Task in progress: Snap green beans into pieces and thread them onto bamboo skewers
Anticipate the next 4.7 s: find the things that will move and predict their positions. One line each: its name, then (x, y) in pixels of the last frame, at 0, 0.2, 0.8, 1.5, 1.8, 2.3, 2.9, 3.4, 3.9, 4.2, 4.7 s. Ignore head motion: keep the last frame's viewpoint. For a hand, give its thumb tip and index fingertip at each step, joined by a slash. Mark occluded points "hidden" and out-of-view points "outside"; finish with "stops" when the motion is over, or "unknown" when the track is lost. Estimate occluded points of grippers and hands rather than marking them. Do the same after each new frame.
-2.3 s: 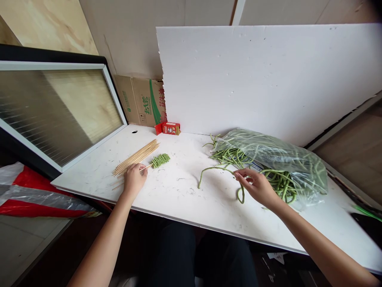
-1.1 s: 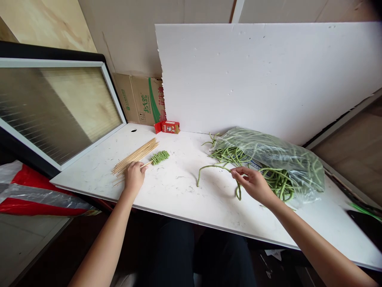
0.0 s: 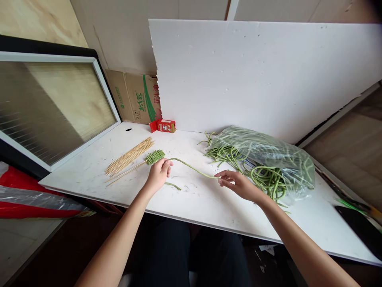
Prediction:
long green bean: (177, 159) (172, 161) (172, 198) (176, 164) (176, 164) (176, 165) (176, 165) (172, 164) (171, 164) (172, 167) (176, 166)
left hand: (170, 160)/(172, 166) (169, 164)/(169, 169) (205, 165)/(206, 155) (208, 159)/(209, 160) (210, 162)/(210, 163) (211, 164)/(211, 165) (210, 162)/(209, 164) (201, 155)/(202, 155) (202, 155)/(203, 154) (207, 161)/(206, 155) (208, 163)/(208, 160)
right hand: (219, 181)/(215, 178) (224, 177)/(220, 175) (214, 165)/(211, 165) (213, 162)/(212, 161) (212, 163)/(211, 165) (213, 163)/(210, 167) (214, 163)/(212, 167) (225, 164)/(223, 164) (216, 163)/(215, 164) (206, 169)/(207, 161) (213, 164)/(212, 163)

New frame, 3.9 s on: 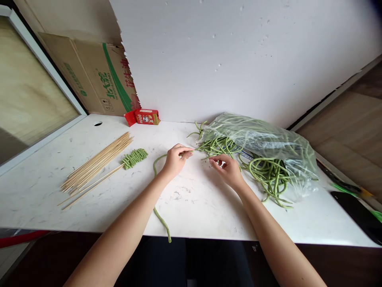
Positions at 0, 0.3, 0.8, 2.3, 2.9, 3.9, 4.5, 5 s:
long green bean: (155, 167) (157, 171) (161, 169) (163, 170) (161, 167) (161, 168) (156, 219) (156, 219)
left hand: (193, 152)/(194, 150) (200, 159)/(199, 151) (202, 162)/(201, 158) (202, 163)/(202, 164) (198, 157)/(197, 156) (198, 161)/(201, 152) (198, 159)/(199, 158) (199, 159)/(198, 161)
right hand: (210, 160)/(209, 160) (200, 169)/(200, 158) (208, 162)/(207, 161) (204, 165)/(201, 168) (204, 166)/(204, 162) (198, 158)/(196, 162) (204, 160)/(202, 159) (201, 160)/(199, 161)

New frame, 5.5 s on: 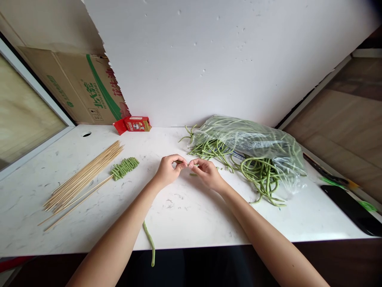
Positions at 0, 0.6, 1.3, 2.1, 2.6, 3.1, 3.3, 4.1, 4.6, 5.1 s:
long green bean: (146, 230) (146, 233) (146, 234) (142, 236) (138, 249) (138, 249) (138, 247) stops
left hand: (187, 163)/(186, 166) (189, 166)/(190, 170) (186, 166)/(189, 169) (187, 161)/(183, 168) (182, 156)/(185, 159) (179, 157)/(187, 158) (183, 160)/(187, 156) (184, 161)/(186, 158) (185, 162)/(187, 158) (190, 163)/(189, 157)
right hand: (190, 165)/(188, 168) (191, 170)/(192, 170) (192, 165)/(192, 170) (193, 166)/(193, 171) (190, 171)/(190, 171) (195, 164)/(194, 173) (197, 159)/(193, 162) (198, 176)/(196, 178) (197, 173)/(194, 173) (195, 163)/(192, 162)

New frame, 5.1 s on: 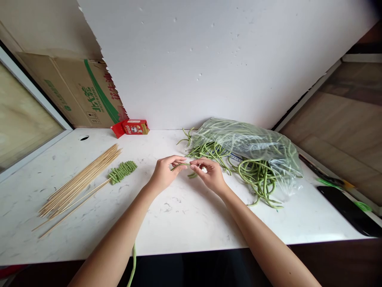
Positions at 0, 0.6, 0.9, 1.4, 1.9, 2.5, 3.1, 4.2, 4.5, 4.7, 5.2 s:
long green bean: (134, 251) (134, 251) (134, 253) (139, 233) (139, 232) (141, 226) (150, 213) (150, 215) (149, 212) (150, 209) (150, 207)
left hand: (187, 166)/(187, 160) (188, 166)/(189, 165) (183, 165)/(185, 167) (182, 163)/(182, 164) (181, 163)/(185, 164) (188, 169)/(187, 160) (187, 167)/(188, 164) (183, 166)/(186, 168) (180, 166)/(184, 168) (177, 162)/(180, 162) (180, 163)/(182, 163)
right hand: (192, 166)/(190, 164) (191, 167)/(190, 167) (188, 168)/(188, 172) (189, 170)/(187, 170) (195, 161)/(191, 164) (190, 166)/(188, 164) (190, 166)/(189, 164) (189, 169)/(189, 170) (189, 171)/(188, 174) (188, 175)/(187, 173) (190, 181)/(191, 178)

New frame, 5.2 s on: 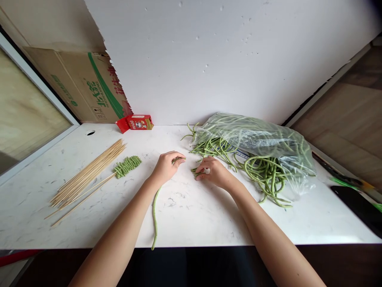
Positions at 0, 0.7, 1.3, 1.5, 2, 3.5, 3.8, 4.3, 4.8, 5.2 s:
long green bean: (155, 201) (156, 203) (162, 195) (161, 196) (160, 200) (156, 203) (156, 205) (161, 196) (161, 198) (181, 164)
left hand: (185, 159)/(186, 158) (194, 167)/(193, 160) (191, 160)/(190, 158) (191, 161)/(192, 159) (192, 162)/(194, 161) (189, 162)/(191, 160) (191, 165)/(192, 157) (191, 163)/(190, 160) (191, 164)/(192, 163) (189, 164)/(191, 166)
right hand: (194, 177)/(195, 174) (194, 163)/(194, 167) (212, 149)/(199, 156) (204, 155)/(197, 156) (195, 162)/(194, 164) (200, 156)/(197, 157) (191, 163)/(191, 167) (199, 157)/(198, 159) (194, 164)/(193, 164) (192, 165)/(192, 168)

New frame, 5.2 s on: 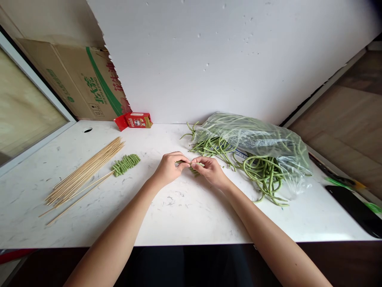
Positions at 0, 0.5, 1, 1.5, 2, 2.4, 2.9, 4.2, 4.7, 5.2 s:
long green bean: (180, 163) (176, 159) (178, 161) (184, 165) (182, 162) (181, 163) (174, 159) (185, 161) stops
left hand: (188, 162)/(191, 165) (185, 159)/(186, 160) (188, 161)/(188, 161) (191, 165)/(193, 160) (191, 161)/(191, 159) (191, 163)/(193, 162) (185, 158)/(185, 158) (191, 164)/(191, 160) stops
right hand: (192, 164)/(191, 167) (195, 170)/(193, 168) (197, 179)/(198, 175) (191, 166)/(190, 167) (196, 160)/(195, 160) (193, 163)/(193, 165) (198, 165)/(195, 163) (194, 164)/(195, 167) (195, 161)/(197, 166) (195, 164)/(195, 160)

